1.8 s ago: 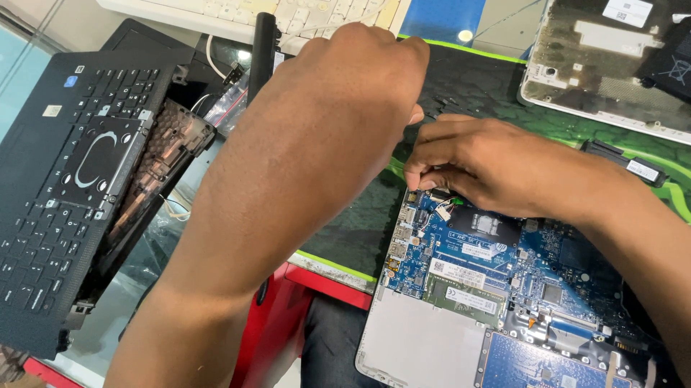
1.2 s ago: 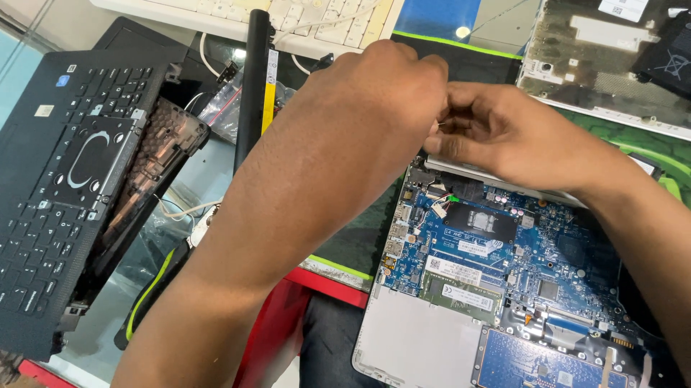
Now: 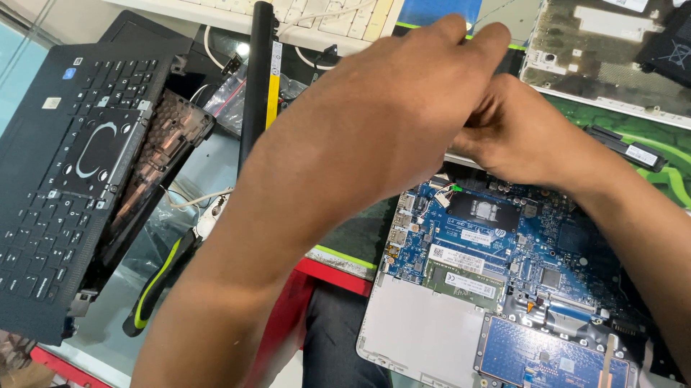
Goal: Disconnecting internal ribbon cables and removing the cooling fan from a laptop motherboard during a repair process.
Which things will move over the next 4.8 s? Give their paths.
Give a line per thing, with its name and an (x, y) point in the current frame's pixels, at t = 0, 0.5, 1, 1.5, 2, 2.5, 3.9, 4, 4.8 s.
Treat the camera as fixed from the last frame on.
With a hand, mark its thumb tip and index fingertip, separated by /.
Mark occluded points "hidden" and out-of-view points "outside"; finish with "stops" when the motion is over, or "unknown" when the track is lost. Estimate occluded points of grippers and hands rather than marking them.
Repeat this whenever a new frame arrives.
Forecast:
left hand: (426, 93)/(469, 61) (439, 79)/(501, 49) (433, 80)/(477, 57) (431, 75)/(476, 50) (425, 100)/(467, 84) (450, 89)/(464, 65) (395, 146)/(423, 165) (415, 142)/(432, 161) (427, 143)/(445, 173)
right hand: (426, 139)/(424, 146) (441, 148)/(439, 134) (446, 134)/(448, 147) (425, 140)/(433, 147) (433, 131)/(425, 137) (429, 151)/(438, 146) (443, 173)/(424, 175) (438, 184)/(423, 179) (457, 167)/(463, 166)

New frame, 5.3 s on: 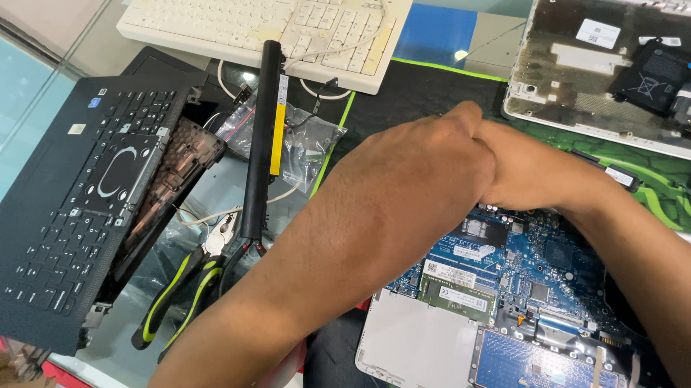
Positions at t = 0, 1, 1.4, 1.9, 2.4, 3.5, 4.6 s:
left hand: (418, 172)/(442, 181) (421, 161)/(465, 149) (433, 165)/(459, 167) (411, 126)/(426, 141) (370, 107)/(374, 111) outside outside
right hand: (454, 187)/(447, 174) (454, 183)/(451, 184) (463, 183)/(461, 193) (427, 177)/(422, 167) (383, 162)/(380, 157) outside outside

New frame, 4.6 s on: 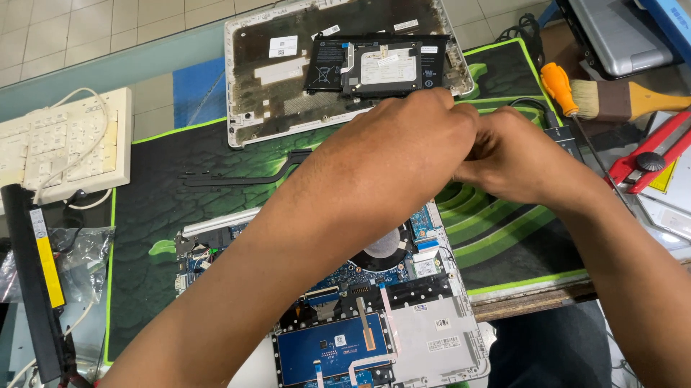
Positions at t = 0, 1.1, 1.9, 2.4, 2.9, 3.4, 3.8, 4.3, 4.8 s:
left hand: (434, 148)/(447, 154) (434, 137)/(460, 106) (423, 152)/(485, 114) (421, 148)/(467, 105) (429, 154)/(461, 120) (392, 145)/(405, 129) (383, 136)/(401, 131) (393, 142)/(409, 137) (418, 170)/(438, 137)
right hand: (434, 170)/(452, 169) (426, 169)/(446, 171) (436, 165)/(448, 165) (424, 198)/(427, 176) (423, 184)/(423, 182) (422, 179)/(423, 179) (423, 185)/(421, 185) (463, 153)/(458, 147) (427, 184)/(428, 153)

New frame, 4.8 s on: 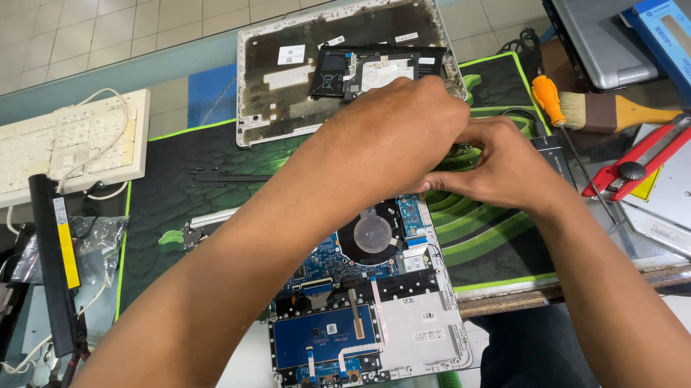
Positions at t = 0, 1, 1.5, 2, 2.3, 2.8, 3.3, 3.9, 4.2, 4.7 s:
small screwdriver with lime-green handle: hidden hidden hidden hidden hidden hidden (398, 145) (237, 132) (395, 235) (417, 232)
left hand: (412, 172)/(431, 142) (414, 146)/(448, 100) (414, 159)/(472, 102) (427, 143)/(451, 109) (423, 142)/(457, 103) (425, 149)/(450, 103) (396, 117)/(385, 123) (228, 159)/(287, 152) (379, 244)/(399, 247) (409, 239)/(415, 234)
right hand: (421, 185)/(422, 156) (409, 176)/(414, 163) (416, 160)/(415, 154) (413, 173)/(408, 154) (417, 171)/(409, 158) (415, 176)/(416, 169) stops

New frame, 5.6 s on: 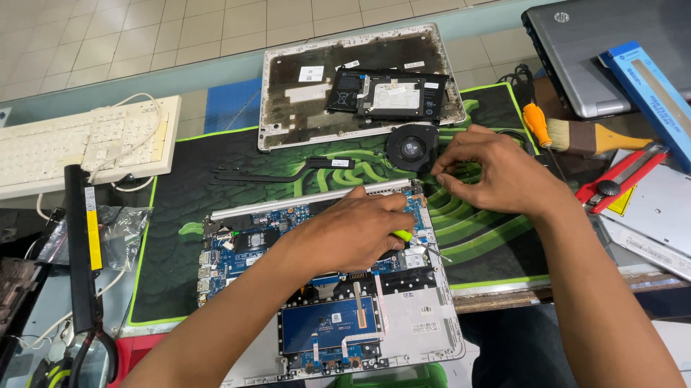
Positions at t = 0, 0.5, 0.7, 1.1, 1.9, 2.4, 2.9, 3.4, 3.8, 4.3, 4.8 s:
small screwdriver with lime-green handle: (408, 237) (410, 235) (411, 233) (406, 234) (388, 224) (384, 180) (393, 150) (386, 130) hidden hidden hidden
left hand: (398, 245)/(402, 241) (383, 234)/(392, 238) (399, 241)/(398, 231) (394, 241)/(400, 232) (375, 226)/(391, 227) (368, 194)/(369, 190) (375, 165)/(379, 161) (383, 155)/(382, 135) (396, 166)/(392, 178) (426, 168)/(420, 179) (409, 160)/(400, 164)
right hand: (440, 181)/(437, 175) (438, 255)/(441, 249) (437, 247)/(439, 243) (437, 243)/(438, 238) (437, 245)/(437, 238) (435, 244)/(434, 236) (433, 244)/(436, 235) (437, 208)/(436, 203) (433, 203)/(429, 187) (429, 208)/(433, 195) (425, 209)/(421, 180)

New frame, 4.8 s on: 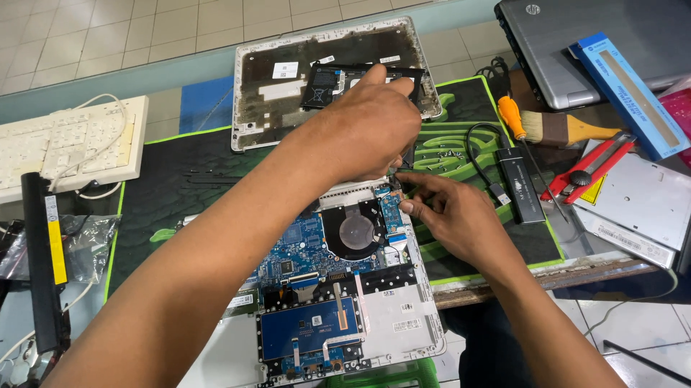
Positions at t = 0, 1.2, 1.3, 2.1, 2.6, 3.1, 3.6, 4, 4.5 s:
small screwdriver with lime-green handle: hidden (387, 137) (389, 137) (382, 145) (326, 100) (279, 273) (128, 235) hidden hidden
left hand: (385, 155)/(375, 160) (388, 157)/(384, 156) (391, 156)/(385, 154) (382, 125)/(360, 121) (351, 125)/(303, 112) (293, 285)/(266, 266) (116, 233)/(117, 234) (140, 245)/(143, 245) (169, 206)/(152, 215)
right hand: (403, 204)/(398, 175) (394, 207)/(397, 180) (394, 206)/(397, 180) (395, 205)/(393, 172) (391, 183)/(387, 176) (393, 175)/(398, 175) (307, 199)/(300, 157) (188, 242)/(182, 231) (188, 245)/(182, 236)

